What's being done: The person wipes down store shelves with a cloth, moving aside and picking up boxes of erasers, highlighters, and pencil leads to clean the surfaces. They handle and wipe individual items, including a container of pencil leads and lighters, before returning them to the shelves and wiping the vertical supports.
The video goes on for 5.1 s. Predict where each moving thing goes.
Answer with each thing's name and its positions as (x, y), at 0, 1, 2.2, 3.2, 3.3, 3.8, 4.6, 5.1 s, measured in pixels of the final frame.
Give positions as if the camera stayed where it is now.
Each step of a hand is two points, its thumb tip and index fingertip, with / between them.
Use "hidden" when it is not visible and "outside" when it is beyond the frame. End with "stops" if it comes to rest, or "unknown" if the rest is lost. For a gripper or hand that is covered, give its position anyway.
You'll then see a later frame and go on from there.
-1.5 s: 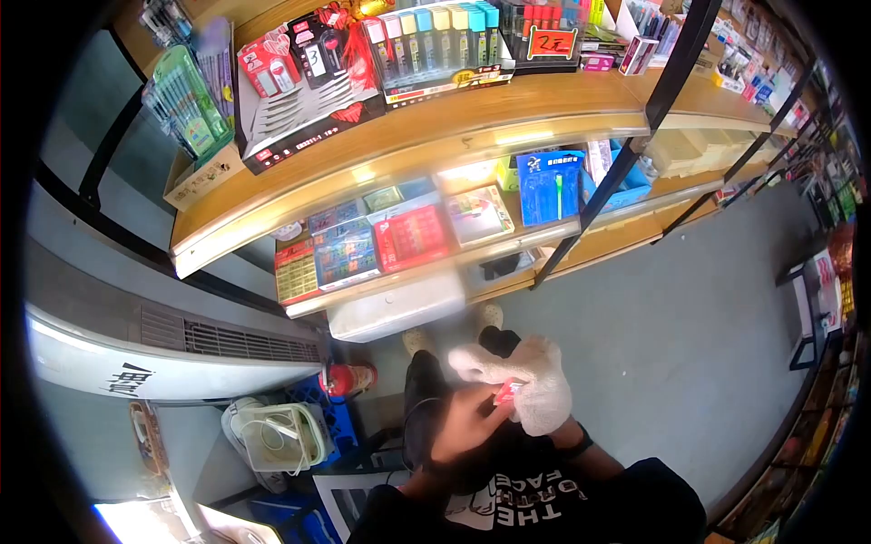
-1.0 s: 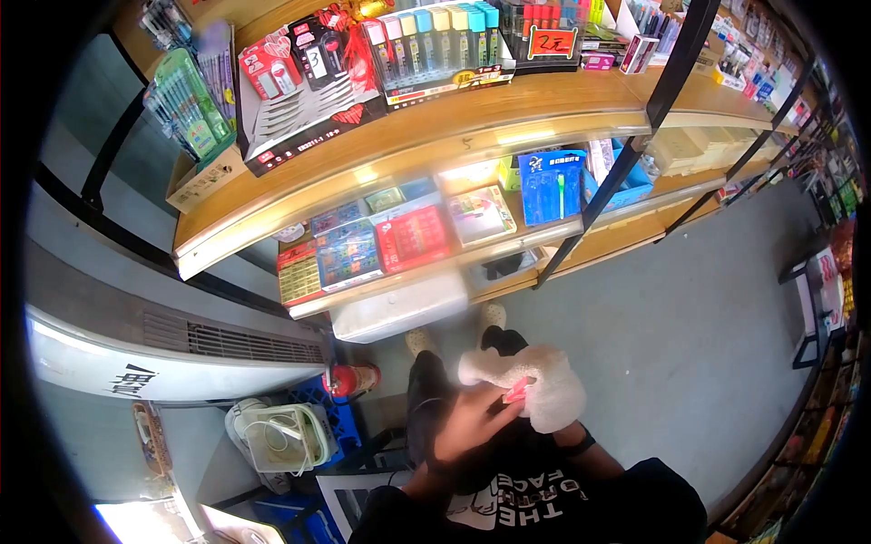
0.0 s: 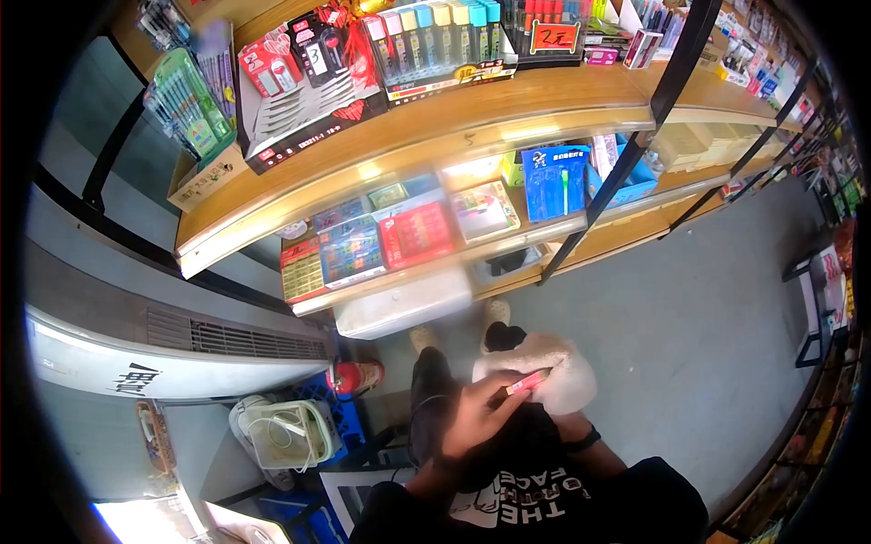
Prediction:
beige cleaning cloth: (554, 371) (544, 368) (544, 372) (548, 367) (548, 367) (542, 371) (626, 308) (634, 301)
small red stationery pack: (527, 382) (521, 383) (506, 375) (504, 374) (506, 374) (500, 391) hidden hidden
left hand: (524, 391)/(524, 380) (525, 395)/(525, 379) (505, 387)/(497, 378) (499, 386)/(493, 376) (499, 386)/(493, 374) (490, 398)/(487, 385) (414, 229)/(418, 232) (430, 232)/(419, 233)
right hand: (520, 376)/(532, 343) (520, 373)/(525, 350) (513, 374)/(508, 355) (515, 380)/(518, 360) (511, 384)/(511, 363) (513, 392)/(516, 368) (598, 319)/(597, 304) (595, 296)/(597, 288)

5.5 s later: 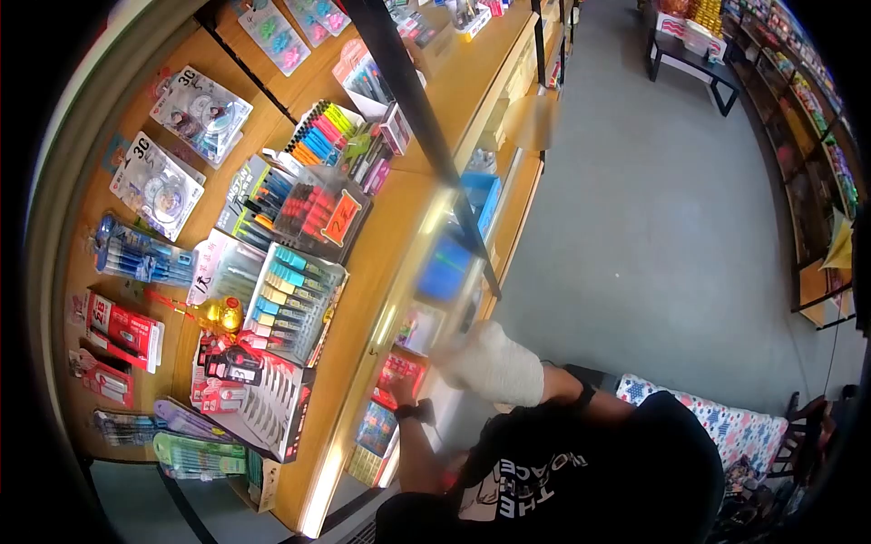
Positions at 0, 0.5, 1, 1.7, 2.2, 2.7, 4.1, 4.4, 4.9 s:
beige cleaning cloth: (495, 366) (506, 322) (447, 153) (445, 176) (439, 148) (456, 143) (449, 114) (462, 97) (494, 45)
left hand: (406, 379)/(406, 380) (395, 375)/(393, 377) (459, 306)/(456, 303) (451, 229)/(437, 208) (460, 206)/(461, 184) (481, 171)/(474, 151) (482, 138)/(466, 125) (496, 117)/(479, 103) (519, 57)/(507, 45)
right hand: (467, 376)/(470, 375) (484, 316)/(487, 284) (435, 178)/(423, 147) (435, 194)/(423, 170) (423, 174)/(413, 142) (458, 187)/(444, 156) (465, 126)/(455, 121) (479, 106)/(474, 104) (503, 52)/(498, 49)

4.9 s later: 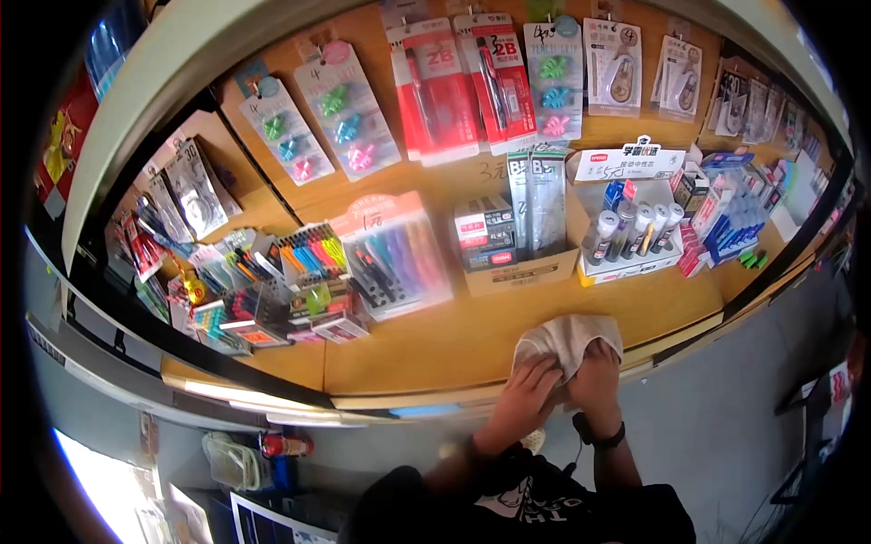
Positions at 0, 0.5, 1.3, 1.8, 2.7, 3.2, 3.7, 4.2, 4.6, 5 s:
beige cleaning cloth: (568, 344) (548, 350) (510, 358) (663, 313) (563, 346) (562, 352) (552, 367) (526, 393) (511, 380) (504, 386)
white and maroon box: (340, 328) (340, 328) (340, 328) (340, 328) (340, 328) (340, 328) (348, 333) (385, 417) (469, 479) (526, 461)
left hand: (552, 397)/(560, 372) (525, 398)/(530, 383) (491, 400)/(497, 389) (657, 353)/(665, 334) (553, 388)/(556, 376) (351, 335)/(314, 332) (347, 341)/(338, 336) (378, 421)/(365, 417) (468, 481)/(448, 468) (527, 466)/(520, 459)
right hand: (567, 362)/(578, 346) (540, 370)/(549, 345) (512, 386)/(521, 377) (669, 332)/(671, 319) (572, 363)/(567, 338) (556, 358)/(563, 330) (543, 361)/(551, 334) (498, 385)/(505, 356) (495, 397)/(493, 363) (524, 398)/(515, 369)

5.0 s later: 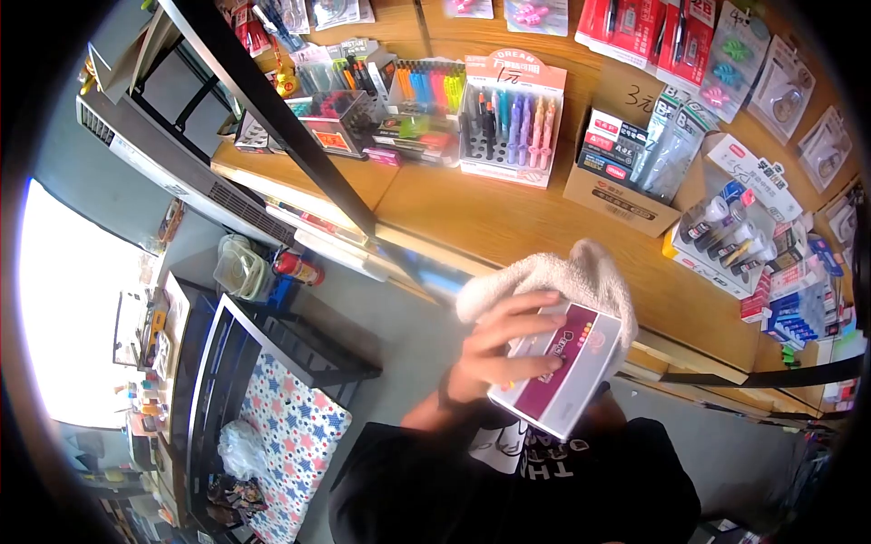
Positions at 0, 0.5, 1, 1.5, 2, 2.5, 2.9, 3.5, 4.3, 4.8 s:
beige cleaning cloth: (569, 283) (578, 281) (584, 287) (605, 316) (609, 329) (607, 326) (577, 313) (633, 302) (592, 276) (552, 261)
white and maroon box: (558, 367) (573, 361) (569, 367) (541, 322) (537, 321) (536, 331) (536, 341) (437, 183) (427, 157) (427, 157)
left hand: (552, 376)/(556, 361) (565, 368)/(564, 363) (567, 368)/(560, 349) (538, 348)/(532, 327) (547, 350)/(514, 291) (554, 363)/(531, 307) (541, 364)/(539, 317) (453, 202)/(437, 173) (427, 160)/(424, 144) (420, 174)/(419, 149)
right hand: (581, 306)/(586, 273) (585, 319)/(586, 286) (579, 325)/(576, 291) (589, 324)/(582, 290) (586, 323)/(570, 290) (563, 333)/(541, 307) (544, 358)/(546, 299) (671, 334)/(672, 305) (567, 290)/(574, 265) (527, 279)/(528, 249)

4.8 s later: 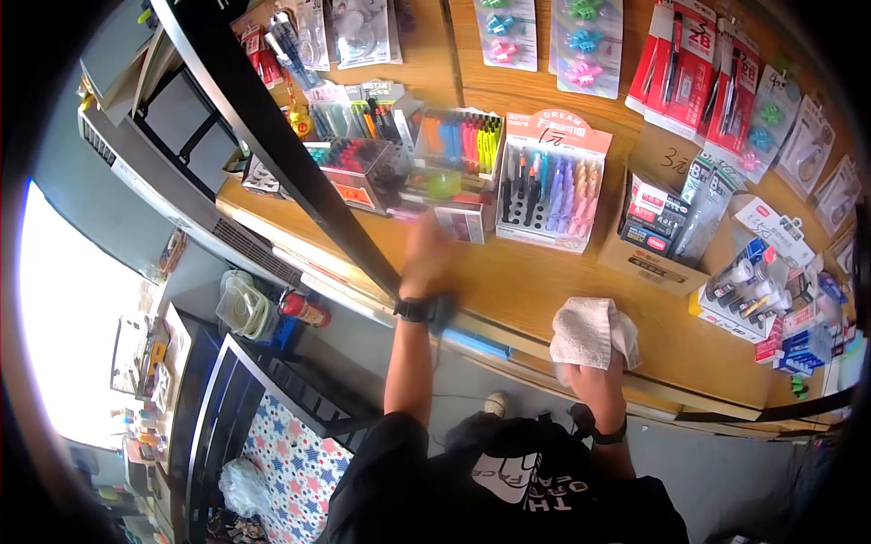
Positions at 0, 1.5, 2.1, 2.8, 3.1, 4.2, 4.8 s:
beige cleaning cloth: (593, 335) (591, 340) (661, 365) (675, 375) (738, 396) (745, 413) (735, 418)
left hand: (453, 239)/(452, 211) (509, 277)/(513, 265) (541, 292)/(547, 276) (559, 302)/(564, 287) (683, 345)/(693, 333) (788, 313)/(790, 287) (809, 304)/(805, 285)
right hand: (567, 352)/(571, 324) (563, 352)/(571, 323) (638, 367)/(650, 346) (648, 380)/(669, 355) (721, 400)/(735, 380) (727, 417)/(738, 407) (726, 407)/(729, 408)

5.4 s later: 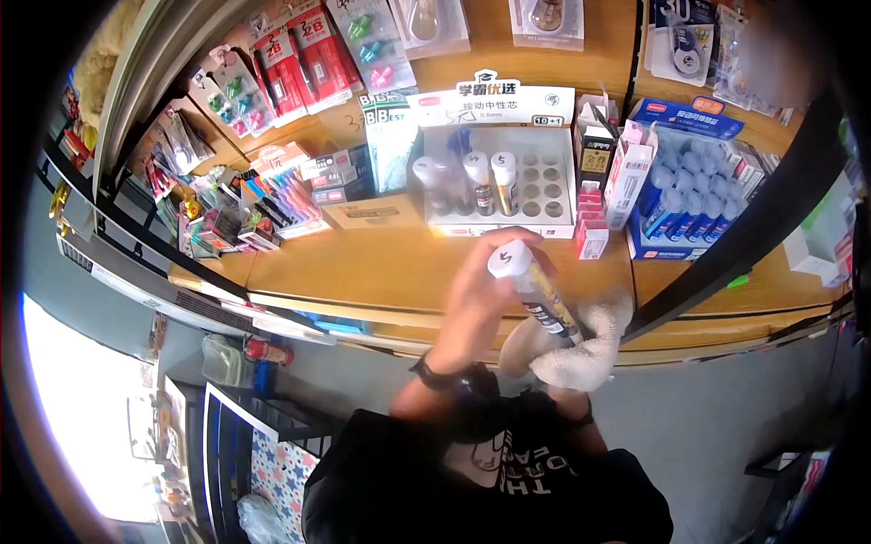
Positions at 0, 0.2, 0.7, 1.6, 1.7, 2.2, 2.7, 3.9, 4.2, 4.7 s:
beige cleaning cloth: (578, 354) (578, 363) (578, 384) (565, 376) (563, 378) (572, 379) (549, 385) (551, 373) (554, 373) (561, 369)
clear pen refill tube with white cap: (536, 292) (526, 309) (527, 331) (546, 326) (549, 326) (534, 329) (530, 332) (514, 329) (511, 335) (533, 393)
left hand: (510, 280)/(528, 239) (472, 297)/(525, 261) (472, 329)/(518, 285) (490, 328)/(516, 270) (474, 315)/(518, 250) (487, 336)/(484, 277) (453, 335)/(495, 278) (506, 360)/(516, 324) (543, 367)/(539, 350) (517, 408)/(544, 390)
right hand: (541, 354)/(583, 309) (535, 360)/(551, 342) (536, 358)/(550, 338) (554, 347)/(574, 318) (548, 359)/(570, 320) (543, 352)/(561, 334) (560, 351)/(549, 336) (522, 377)/(532, 339) (503, 374)/(509, 345) (525, 403)/(525, 370)

